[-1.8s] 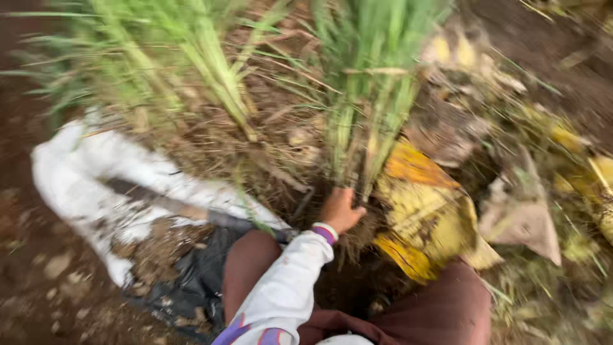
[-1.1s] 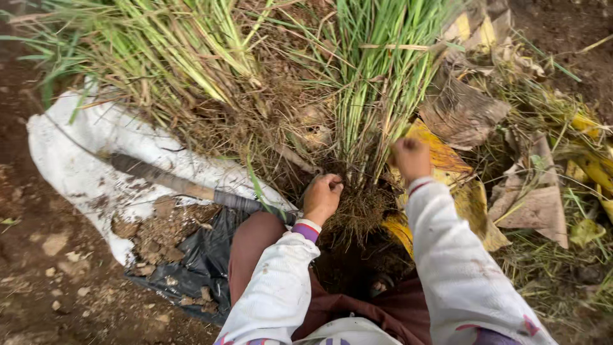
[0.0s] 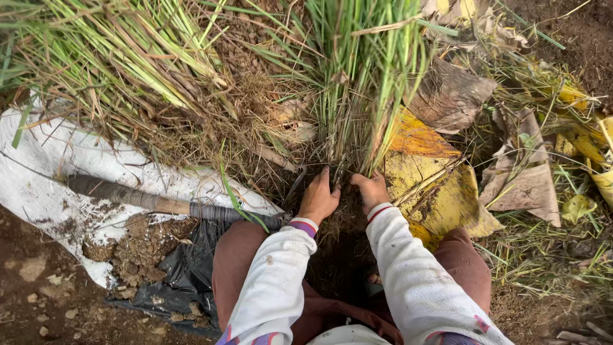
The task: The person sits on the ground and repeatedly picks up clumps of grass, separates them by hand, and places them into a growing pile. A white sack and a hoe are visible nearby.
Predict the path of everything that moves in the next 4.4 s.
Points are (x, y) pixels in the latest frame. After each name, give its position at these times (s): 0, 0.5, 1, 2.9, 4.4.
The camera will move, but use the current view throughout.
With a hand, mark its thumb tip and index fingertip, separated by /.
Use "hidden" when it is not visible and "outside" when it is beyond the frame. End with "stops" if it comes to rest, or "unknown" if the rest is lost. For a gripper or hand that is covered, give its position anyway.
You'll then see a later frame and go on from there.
large lemongrass clump with roots: (359, 105) (360, 113) (373, 118) (439, 112) (459, 92)
left hand: (340, 184)/(326, 160) (336, 180)/(329, 166) (334, 168)/(326, 157) (153, 89)/(154, 83) (451, 171)/(455, 154)
right hand: (349, 173)/(349, 165) (352, 176)/(355, 173) (377, 193)/(384, 186) (506, 209)/(506, 195) (465, 149)/(473, 151)

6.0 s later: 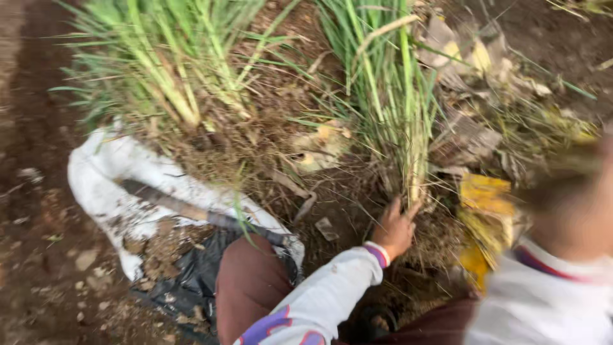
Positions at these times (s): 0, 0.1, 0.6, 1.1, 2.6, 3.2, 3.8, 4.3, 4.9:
large lemongrass clump with roots: (400, 134) (376, 98) (405, 138) (399, 141) (396, 142) (389, 145) (395, 156) (413, 153) (429, 142)
lemongrass bunch: (579, 158) (471, 44) (273, 119) stops
lemongrass bunch: hidden hidden hidden (381, 140) (198, 147) (267, 109) stops
lemongrass bunch: hidden hidden hidden hidden hidden hidden (359, 140) (379, 132) (391, 118)
left hand: (414, 221)/(424, 190) (414, 235)/(419, 206) (401, 215)/(391, 204) (405, 202)/(395, 199) (206, 188)/(206, 198) (395, 204)/(380, 197) (385, 186)/(367, 188) (409, 176)/(398, 184) (417, 163)/(408, 168)
right hand: (552, 145)/(611, 119) (415, 84)/(449, 50) (429, 204)/(436, 199) (415, 218)/(427, 209) (400, 178)/(416, 185) (396, 199)/(415, 191) (420, 228)/(420, 227) (449, 243)/(442, 243) (485, 279)/(475, 278)

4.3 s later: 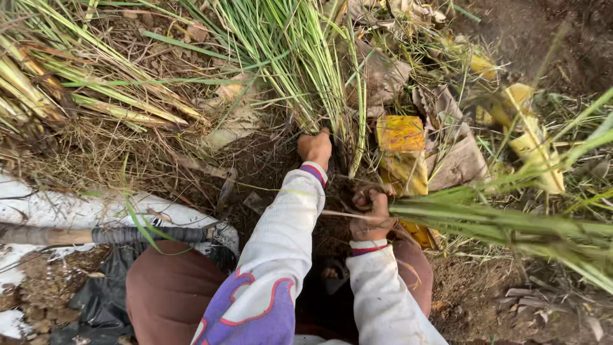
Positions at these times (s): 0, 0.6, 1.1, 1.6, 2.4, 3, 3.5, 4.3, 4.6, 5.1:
large lemongrass clump with roots: (326, 101) (339, 86) (290, 61) (277, 82) (322, 109) (381, 99) (367, 122) (445, 145) outside (99, 2)
lemongrass bunch: (287, 81) (297, 63) (242, 28) (207, 52) (159, 136) (99, 15) (152, 8) stops
lemongrass bunch: hidden hidden hidden hidden hidden hidden (283, 110) hidden outside outside
left hand: (327, 127)/(317, 138) (332, 111)/(324, 118) (280, 81)/(275, 89) (263, 115)/(258, 113) (264, 179)/(258, 175) (157, 70)/(84, 53) (313, 164)/(315, 169) outside outside (151, 177)/(101, 153)
right hand: (374, 187)/(368, 189) (408, 217)/(401, 219) (563, 274)/(556, 271) (313, 136)/(324, 152) (333, 149)/(343, 147) (381, 128)/(375, 131) (344, 182)/(347, 176) (469, 108)/(505, 93) outside (239, 102)/(244, 99)

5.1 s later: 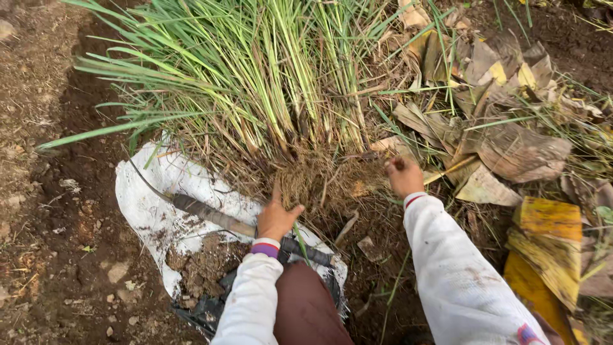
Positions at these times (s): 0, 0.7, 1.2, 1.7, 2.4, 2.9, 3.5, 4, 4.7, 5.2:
large lemongrass clump with roots: (311, 86) (363, 87) (325, 112) (378, 98) hidden hidden outside outside (314, 25) (306, 51)
lemongrass bunch: hidden hidden hidden (294, 111) (204, 125) (130, 74) (205, 99) (234, 190) (232, 30) (232, 30)
left hand: (302, 206)/(274, 181) (302, 204)/(274, 187) (331, 180)/(321, 178) (313, 180)/(305, 170) (194, 189)/(176, 173) (173, 140)/(154, 145) (243, 155)/(260, 175) (368, 207)/(323, 241) (319, 81)/(311, 88) (334, 86)/(321, 102)
right hand: (383, 163)/(386, 161) (375, 139)/(377, 109) (337, 194)/(335, 169) (385, 168)/(392, 146) unknown

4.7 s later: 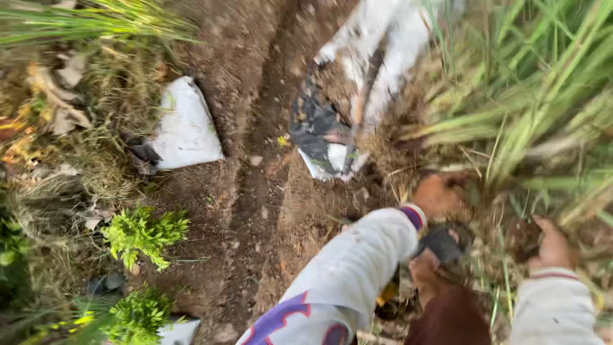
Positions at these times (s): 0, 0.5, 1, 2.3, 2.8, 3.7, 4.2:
large lemongrass clump with roots: (579, 182) (554, 165) (599, 162) outside outside outside hidden
lemongrass bunch: (479, 125) (479, 125) (467, 134) (469, 124) (459, 159) stops
small lemongrass bunch: hidden hidden hidden (604, 125) (564, 145) (501, 158) outside
single lemongrass stalk: hidden hidden hidden hidden hidden (497, 151) (404, 117)
left hand: (468, 189)/(473, 177) (489, 196)/(485, 176) (413, 158)/(411, 125) (418, 153)/(418, 135) (443, 179)/(443, 155) (447, 192)/(454, 191) (409, 164)/(412, 172)
right hand: (532, 205)/(532, 207) (464, 198)/(478, 192) (559, 205)/(545, 208) (514, 173)/(550, 171) (497, 205)/(517, 181) (446, 202)/(451, 193) (549, 227)/(595, 229)

